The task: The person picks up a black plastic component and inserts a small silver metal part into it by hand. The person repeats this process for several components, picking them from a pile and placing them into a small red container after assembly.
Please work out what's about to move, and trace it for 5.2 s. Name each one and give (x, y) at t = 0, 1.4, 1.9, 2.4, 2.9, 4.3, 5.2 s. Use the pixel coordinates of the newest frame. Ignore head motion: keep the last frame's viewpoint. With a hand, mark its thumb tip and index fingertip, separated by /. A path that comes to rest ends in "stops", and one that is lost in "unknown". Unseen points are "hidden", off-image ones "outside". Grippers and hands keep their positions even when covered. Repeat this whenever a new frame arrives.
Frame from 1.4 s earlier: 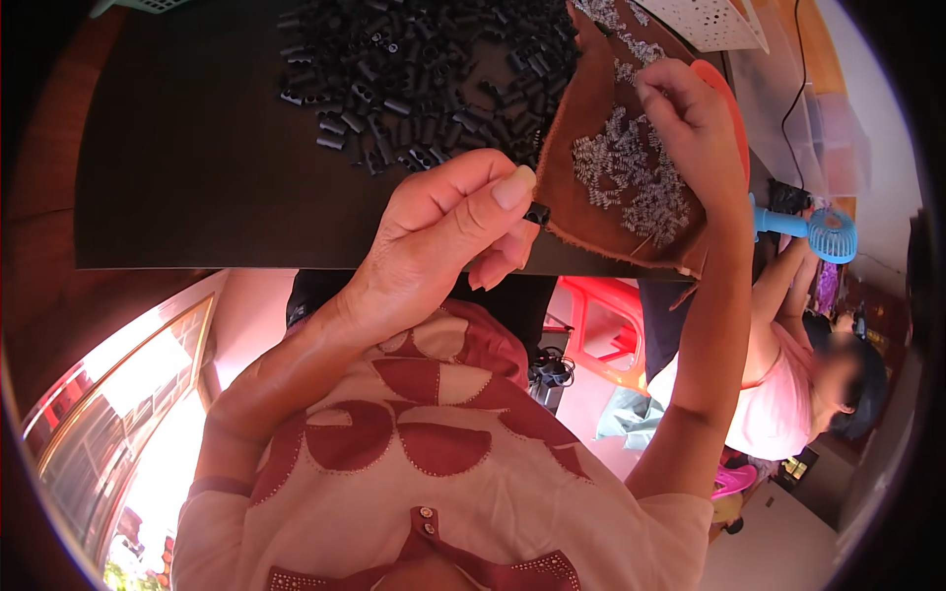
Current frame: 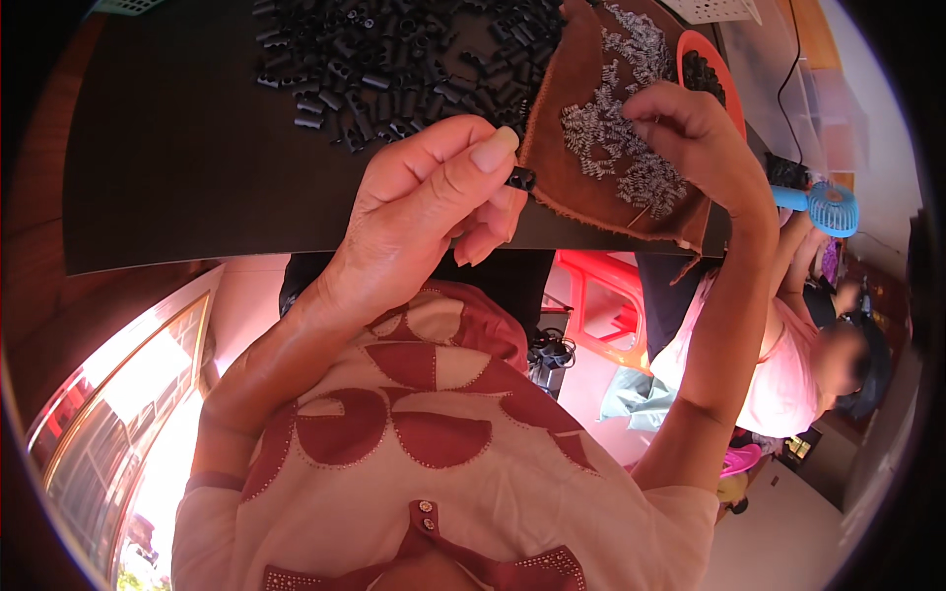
black plastic cord lock housing: (520, 179) (524, 165) (508, 151) (498, 129) (499, 144) (504, 154) (502, 146)
small silver spring: hidden hidden (625, 101) (503, 119) hidden hidden hidden
left hand: (486, 131)/(502, 181) (490, 124)/(498, 182) (469, 109)/(484, 170) (459, 89)/(481, 150) (465, 100)/(499, 142) (471, 114)/(497, 166) (463, 97)/(493, 157)
right hand: (651, 118)/(637, 101) (645, 118)/(642, 109) (640, 103)/(631, 93) (516, 123)/(523, 113) (490, 160)/(516, 130) (463, 5)/outside (569, 151)/(571, 121)

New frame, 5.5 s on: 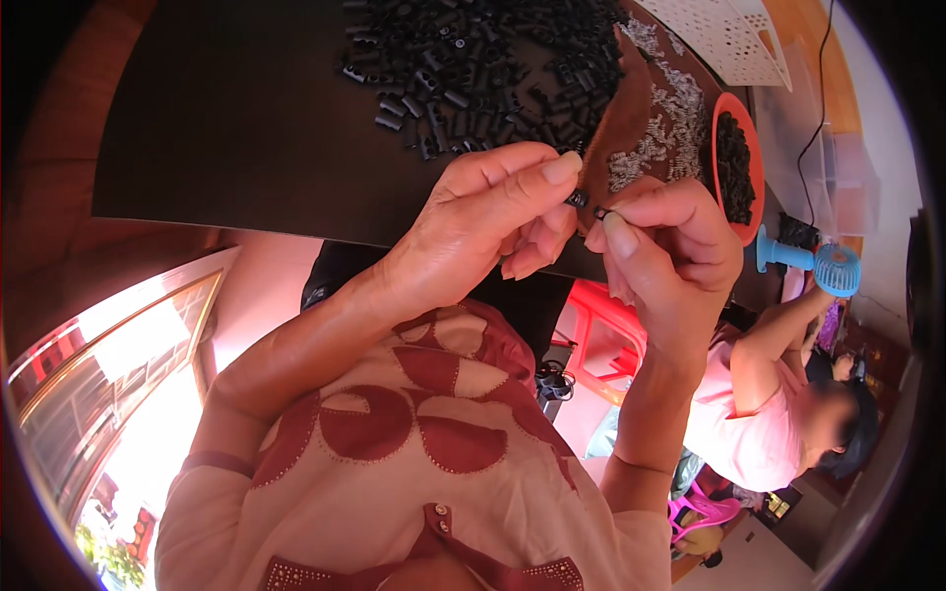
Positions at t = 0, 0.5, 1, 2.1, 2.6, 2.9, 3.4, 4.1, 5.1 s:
black plastic cord lock housing: (578, 198) (577, 220) (577, 230) (578, 238) (582, 249) (583, 248) (583, 251) (583, 251) (573, 257)
black plastic plunger: (602, 213) (593, 227) (585, 235) (597, 254) (593, 256) (592, 256) (594, 258) (597, 262) hidden
left hand: (553, 152)/(574, 198) (559, 174)/(579, 221) (569, 178)/(564, 239) (573, 188)/(562, 251) (580, 201)/(561, 258) (583, 204)/(556, 259) (589, 209)/(556, 262) (579, 198)/(559, 259) (594, 204)/(572, 260)
right hand: (616, 230)/(626, 211) (605, 241)/(617, 231) (593, 249)/(608, 237) (608, 265)/(622, 257) (599, 269)/(620, 263) (599, 267)/(616, 263) (592, 270)/(607, 268) (596, 268)/(608, 251) (554, 273)/(581, 205)

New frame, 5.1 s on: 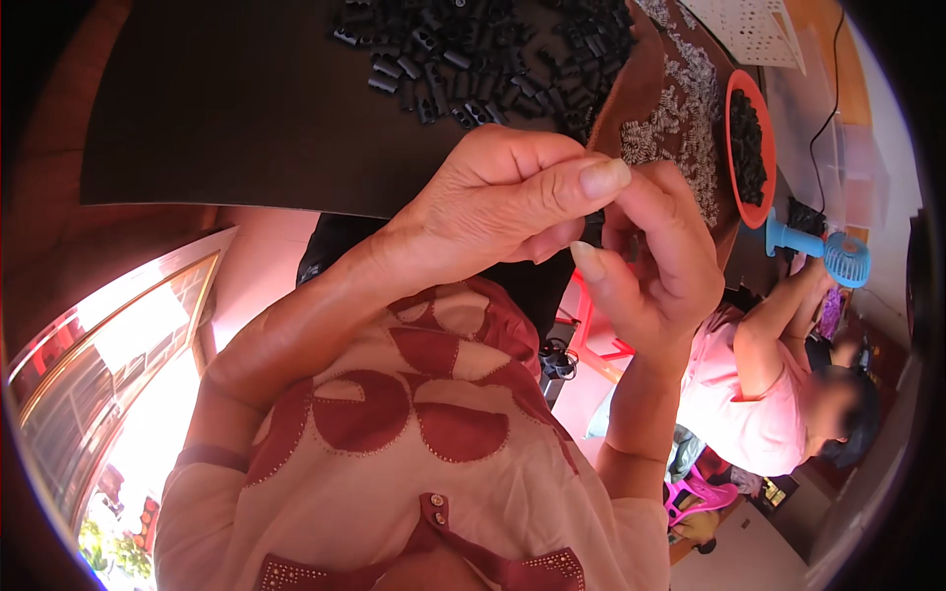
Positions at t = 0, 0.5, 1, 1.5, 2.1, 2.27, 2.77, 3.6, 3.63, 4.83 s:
left hand: (618, 163)/(592, 225) (611, 150)/(584, 217) (592, 148)/(549, 236) (616, 179)/(556, 242) (609, 180)/(550, 237) (595, 180)/(541, 239) (582, 174)/(532, 236) (638, 263)/(579, 239) (639, 259)/(580, 236) (649, 49)/(648, 119)
right hand: (573, 239)/(603, 165) (557, 214)/(601, 196) (757, 156)/(763, 144) (664, 69)/(660, 45) (609, 36)/(608, 23) (602, 50)/(607, 47) (605, 58)/(601, 38) (599, 39)/(589, 23) (598, 37)/(589, 21) (650, 103)/(665, 81)

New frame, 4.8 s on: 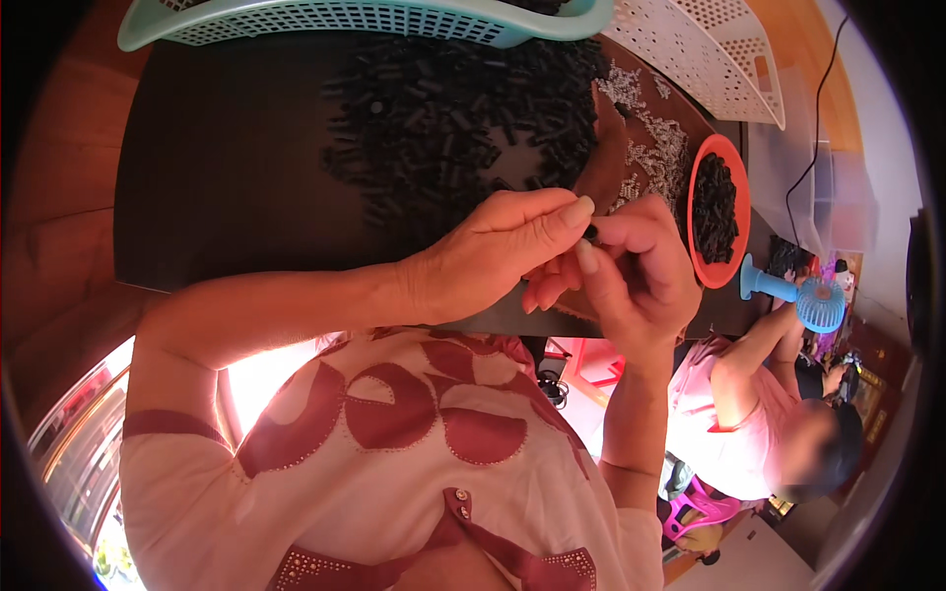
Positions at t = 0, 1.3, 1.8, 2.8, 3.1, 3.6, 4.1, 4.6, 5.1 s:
black plastic cord lock housing: (590, 232) hidden hidden (578, 263) (581, 237) (586, 225) (587, 237) hidden hidden
small silver spring: hidden hidden hidden hidden (669, 128) (597, 225) (595, 236) hidden hidden
left hand: (582, 203)/(579, 259) (583, 263)/(572, 285) (588, 250)/(561, 279) (578, 233)/(567, 267) (573, 205)/(571, 244) (572, 186)/(582, 227) (577, 200)/(580, 241) (589, 227)/(569, 271) (590, 270)/(565, 304)
right hand: (584, 243)/(597, 225) (661, 106)/(660, 98) (660, 119)/(659, 110) (664, 130)/(661, 119) (668, 139)/(665, 147) (609, 234)/(622, 231) (593, 248)/(611, 242) (610, 246)/(619, 234) (535, 137)/(537, 129)

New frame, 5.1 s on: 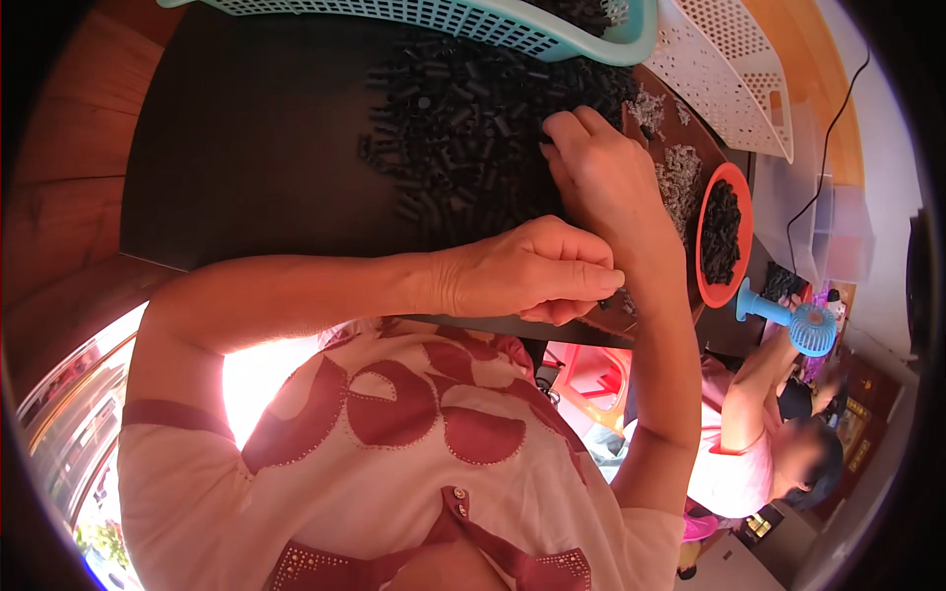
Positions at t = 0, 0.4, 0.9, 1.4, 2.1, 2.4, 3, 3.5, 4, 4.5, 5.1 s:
black plastic cord lock housing: hidden hidden hidden (600, 268) (604, 236) (608, 247) (604, 251) (600, 255) (605, 274) (616, 277) (596, 299)
black plastic plunger: hidden hidden (553, 132) (606, 168) (633, 256) (621, 256) (611, 258) (607, 265) (608, 286) hidden hidden
left hand: (616, 276)/(587, 308) (615, 274)/(589, 304) (612, 271)/(589, 299) (601, 238)/(587, 269) (599, 199)/(592, 239) (601, 213)/(597, 247) (610, 208)/(580, 256) (611, 213)/(580, 258) (623, 230)/(594, 274) (641, 235)/(608, 282) (637, 255)/(592, 310)
right hand: (566, 147)/(569, 140) (567, 141)/(571, 137) (563, 140)/(567, 127) (616, 183)/(612, 167) (635, 265)/(650, 252) (629, 266)/(641, 259) (611, 265)/(627, 264) (598, 267)/(620, 268) (589, 290)/(617, 285) (598, 286)/(630, 257) (568, 293)/(616, 284)

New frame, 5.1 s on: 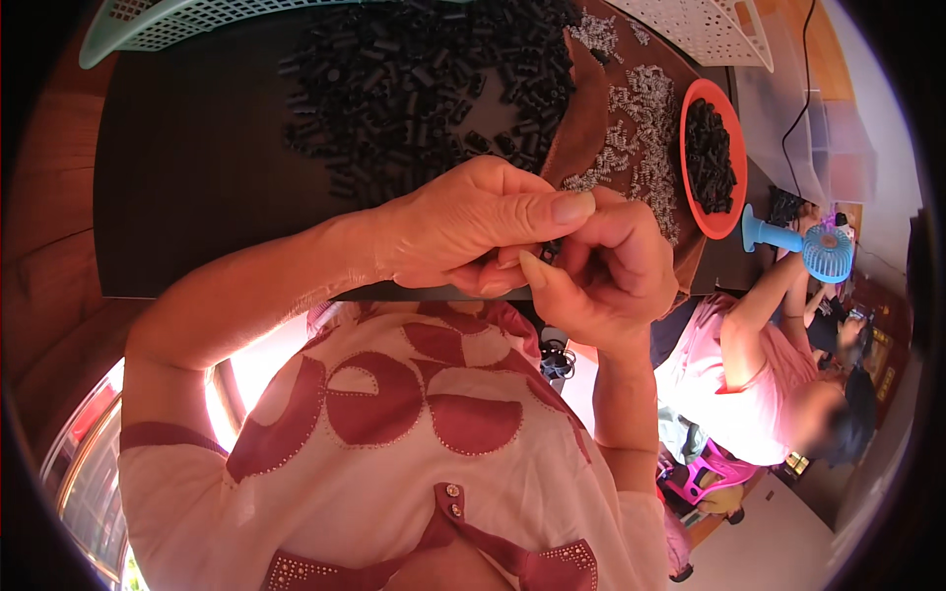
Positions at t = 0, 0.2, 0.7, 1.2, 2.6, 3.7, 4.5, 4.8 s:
black plastic cord lock housing: (550, 251) (542, 259) (536, 279) (543, 255) hidden hidden hidden hidden
left hand: (585, 191)/(550, 265) (574, 198)/(541, 270) (571, 219)/(543, 277) (571, 199)/(547, 253) (569, 220)/(531, 253) (550, 280)/(502, 266) (561, 165)/(557, 208) (546, 158)/(571, 177)
right hand: (520, 250)/(572, 230) (511, 257)/(565, 237) (503, 268)/(560, 253) (512, 254)/(569, 233) (724, 167)/(728, 158) (501, 101)/(507, 83) (570, 185)/(591, 151) (565, 190)/(589, 151)

